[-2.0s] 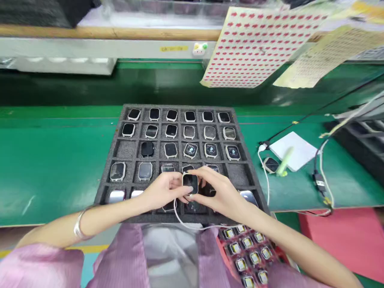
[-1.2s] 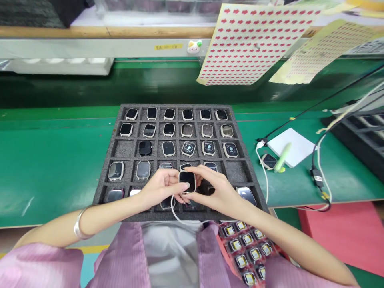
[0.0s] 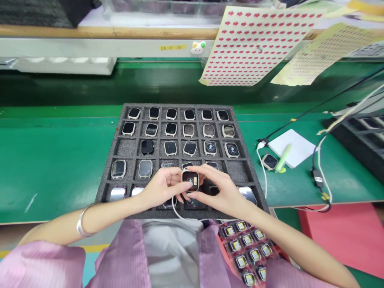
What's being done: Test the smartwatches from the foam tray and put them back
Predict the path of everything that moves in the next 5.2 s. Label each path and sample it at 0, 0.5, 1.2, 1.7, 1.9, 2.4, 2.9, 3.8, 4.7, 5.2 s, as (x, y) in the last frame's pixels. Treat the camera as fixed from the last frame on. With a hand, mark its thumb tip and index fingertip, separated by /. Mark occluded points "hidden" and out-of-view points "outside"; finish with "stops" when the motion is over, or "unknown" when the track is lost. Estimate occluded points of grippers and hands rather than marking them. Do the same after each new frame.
silver smartwatch: (190, 181) (192, 185) (193, 184) (240, 166) (242, 172) (240, 171) stops
silver smartwatch: (211, 166) (211, 166) (211, 166) (211, 166) (211, 166) (216, 171) (187, 179) (188, 184) (192, 191) (190, 186)
left hand: (196, 183)/(191, 183) (198, 187)/(194, 188) (198, 187)/(190, 187) (198, 185)/(193, 190) (198, 181)/(190, 188) (196, 190)/(195, 182) (197, 188)/(193, 184) (199, 189)/(191, 189) (197, 201)/(197, 195) (199, 191)/(193, 189)
right hand: (190, 193)/(187, 169) (199, 187)/(189, 174) (191, 195)/(189, 173) (235, 175)/(233, 159) (243, 177)/(239, 162) (217, 176)/(216, 164) (194, 186)/(188, 170) (193, 192)/(185, 173) (200, 202)/(191, 181) (191, 196)/(186, 176)

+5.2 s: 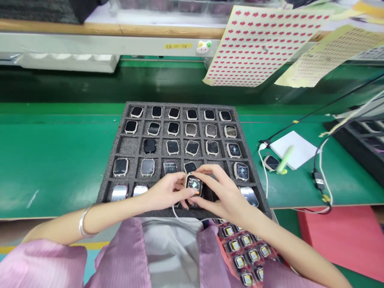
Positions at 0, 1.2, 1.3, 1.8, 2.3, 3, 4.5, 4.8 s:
silver smartwatch: (194, 186) hidden hidden (215, 166) stops
silver smartwatch: (190, 167) (190, 167) (190, 170) (180, 181) (177, 184) (177, 187) (194, 163) (194, 163)
purple smartwatch: (170, 168) (170, 168) (170, 168) (170, 168) (170, 168) (170, 168) (161, 181) (159, 183)
left hand: (202, 190)/(195, 188) (181, 192)/(182, 184) (181, 191)/(182, 182) (179, 197)/(179, 184) (186, 188)/(181, 184) (184, 194)/(178, 189) (166, 201)/(165, 186) (167, 188)/(164, 186)
right hand: (194, 195)/(189, 175) (205, 174)/(199, 164) (196, 177)/(190, 165) (183, 188)/(178, 172) (179, 192)/(173, 175) (176, 196)/(172, 179) (163, 189)/(157, 175) (163, 192)/(159, 174)

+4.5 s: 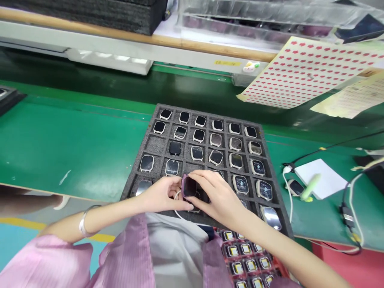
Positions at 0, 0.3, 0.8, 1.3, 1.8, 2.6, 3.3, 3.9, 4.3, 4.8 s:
purple smartwatch: (188, 186) (186, 188) (193, 189) (197, 187) (196, 190) hidden hidden (195, 169) stops
silver smartwatch: (172, 167) (172, 167) (172, 167) (172, 167) (172, 167) (175, 165) (169, 178) (166, 182) (168, 183) (165, 188)
left hand: (194, 207)/(192, 192) (195, 195)/(189, 192) (197, 194)/(191, 192) (201, 192)/(196, 190) (201, 196)/(195, 193) (175, 189)/(173, 185) (176, 196)/(176, 181) (175, 186)/(172, 186) (176, 188)/(174, 186) (171, 193)/(172, 192)
right hand: (190, 195)/(186, 180) (189, 197)/(188, 179) (194, 200)/(190, 179) (197, 198)/(193, 177) (195, 202)/(192, 180) (178, 173)/(178, 165) (168, 188)/(165, 172) (167, 195)/(162, 175) (168, 194)/(164, 175) (173, 185)/(163, 177)

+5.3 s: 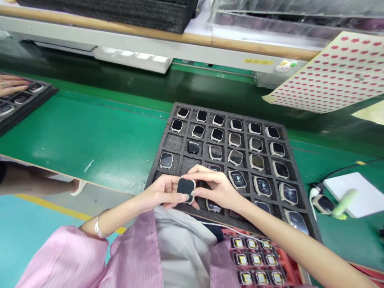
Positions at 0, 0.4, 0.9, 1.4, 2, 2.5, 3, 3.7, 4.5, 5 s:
silver smartwatch: (185, 190) (189, 186) (189, 185) (190, 186) (188, 194) (189, 189) (190, 185) (188, 190) (191, 191) (194, 189)
left hand: (190, 196)/(189, 194) (193, 193)/(192, 186) (195, 190)/(189, 188) (193, 192)/(189, 188) (190, 198)/(192, 193) (193, 192)/(189, 188) (193, 185)/(190, 189) (190, 193)/(196, 190) (193, 201)/(190, 191) (197, 201)/(190, 192)
right hand: (192, 192)/(183, 179) (191, 194)/(184, 174) (188, 197)/(185, 175) (191, 198)/(183, 176) (195, 196)/(182, 180) (189, 201)/(183, 175) (188, 195)/(184, 173) (192, 190)/(183, 176) (193, 203)/(186, 178) (195, 198)/(191, 176)

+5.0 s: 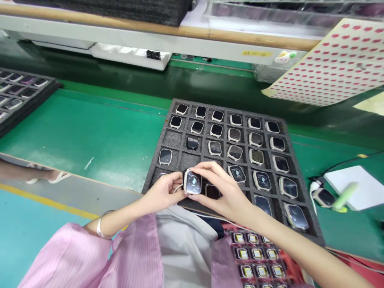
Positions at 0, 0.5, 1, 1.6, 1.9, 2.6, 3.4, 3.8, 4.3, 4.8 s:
black charging dock with white cable: hidden hidden hidden hidden hidden (184, 182) (172, 186) hidden hidden hidden
silver smartwatch: (193, 182) (189, 182) (190, 183) (188, 191) (188, 189) (199, 166) (188, 159) stops
silver smartwatch: (165, 156) (165, 156) (165, 156) (165, 156) (165, 156) (165, 156) (170, 157) (173, 188) (174, 191) (179, 186)
left hand: (196, 195)/(189, 187) (194, 188)/(193, 184) (191, 188)/(190, 184) (187, 196)/(189, 191) (189, 196)/(190, 190) (190, 190)/(188, 183) (176, 204)/(177, 192) (181, 202)/(180, 191) (180, 193)/(180, 187) (183, 189)/(180, 190)
right hand: (194, 192)/(190, 171) (193, 189)/(184, 172) (193, 192)/(184, 172) (196, 191)/(185, 178) (196, 192)/(184, 177) (196, 175)/(192, 159) (168, 165)/(168, 156) (179, 196)/(168, 180) (179, 201)/(170, 182) (182, 196)/(173, 175)

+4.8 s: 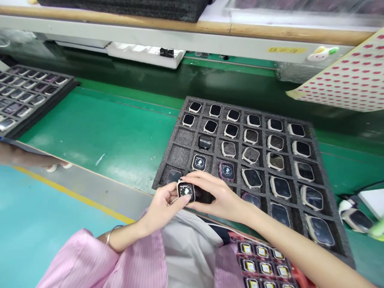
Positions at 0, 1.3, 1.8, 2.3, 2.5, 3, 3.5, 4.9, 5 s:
black charging dock with white cable: hidden (176, 210) (171, 201) hidden hidden hidden hidden (193, 216) (194, 220)
silver smartwatch: (186, 192) (179, 155) stops
purple smartwatch: (173, 177) (173, 177) (172, 176) (179, 201) (181, 199) (181, 202) (181, 202) (172, 176) (173, 177)
left hand: (190, 195)/(187, 195) (177, 221)/(182, 217) (174, 217)/(181, 205) (184, 220)/(186, 205) (187, 207)/(187, 203) (187, 206)/(184, 207) (186, 208)/(182, 208) (197, 248)/(197, 228) (198, 253)/(198, 229)
right hand: (189, 203)/(181, 180) (174, 184)/(180, 175) (174, 184)/(177, 173) (184, 209)/(176, 192) (184, 207)/(178, 189) (183, 209)/(177, 191) (182, 212)/(178, 191) (171, 183)/(174, 169) (173, 186)/(172, 171)

